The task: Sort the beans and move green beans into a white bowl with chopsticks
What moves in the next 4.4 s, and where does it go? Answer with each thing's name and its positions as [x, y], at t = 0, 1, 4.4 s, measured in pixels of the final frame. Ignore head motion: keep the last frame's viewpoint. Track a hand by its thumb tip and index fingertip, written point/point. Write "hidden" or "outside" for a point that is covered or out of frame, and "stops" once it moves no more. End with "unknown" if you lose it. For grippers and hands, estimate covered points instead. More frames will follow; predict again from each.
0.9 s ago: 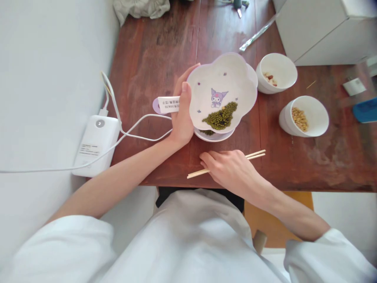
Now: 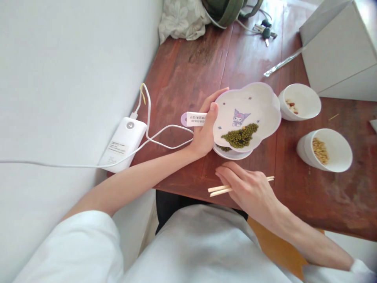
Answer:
pair of wooden chopsticks: [242, 186] [226, 182] hidden
right hand: [225, 172]/[220, 173] [211, 176]/[208, 179] unknown

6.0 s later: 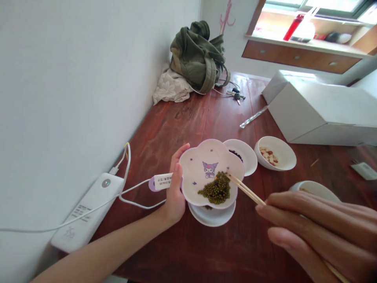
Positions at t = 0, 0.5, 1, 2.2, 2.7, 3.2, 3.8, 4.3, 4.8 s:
purple flower-shaped cartoon bowl: [211, 173] [208, 175] [201, 168] [204, 167] [206, 168] [207, 170] [210, 171] stops
pair of wooden chopsticks: [289, 230] [286, 233] [284, 238] [304, 245] [298, 243] [299, 242] [300, 233] hidden hidden
left hand: [177, 163]/[186, 148] [170, 161]/[182, 147] [163, 163]/[175, 144] [164, 168]/[175, 147] [164, 170]/[177, 147] [165, 170]/[180, 148] [166, 172]/[182, 149] [166, 173]/[182, 149] [168, 171]/[183, 147]

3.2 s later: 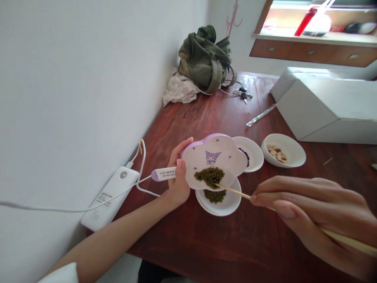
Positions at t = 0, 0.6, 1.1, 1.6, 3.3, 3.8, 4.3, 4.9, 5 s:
left hand: [176, 161]/[188, 142] [177, 161]/[190, 142] [177, 163]/[190, 143] [179, 161]/[191, 141] [178, 162]/[191, 141] [181, 161]/[193, 141] [178, 161]/[192, 139] [176, 161]/[197, 145] [176, 161]/[197, 145]

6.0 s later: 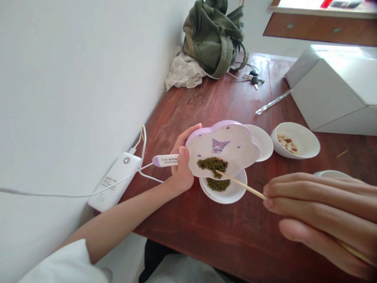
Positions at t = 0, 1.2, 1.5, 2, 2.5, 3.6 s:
pair of wooden chopsticks: [296, 217] [295, 223] [296, 225] [299, 230] [294, 229] [280, 235]
left hand: [176, 149]/[197, 129] [178, 148]/[197, 128] [178, 149]/[196, 127] [176, 149]/[194, 128] [176, 150]/[197, 134] [194, 150]/[196, 126]
right hand: [278, 214]/[265, 209] [264, 216]/[259, 211] [266, 217]/[261, 214] [277, 226]/[271, 225] [269, 221]/[267, 217] [254, 219]/[265, 237]

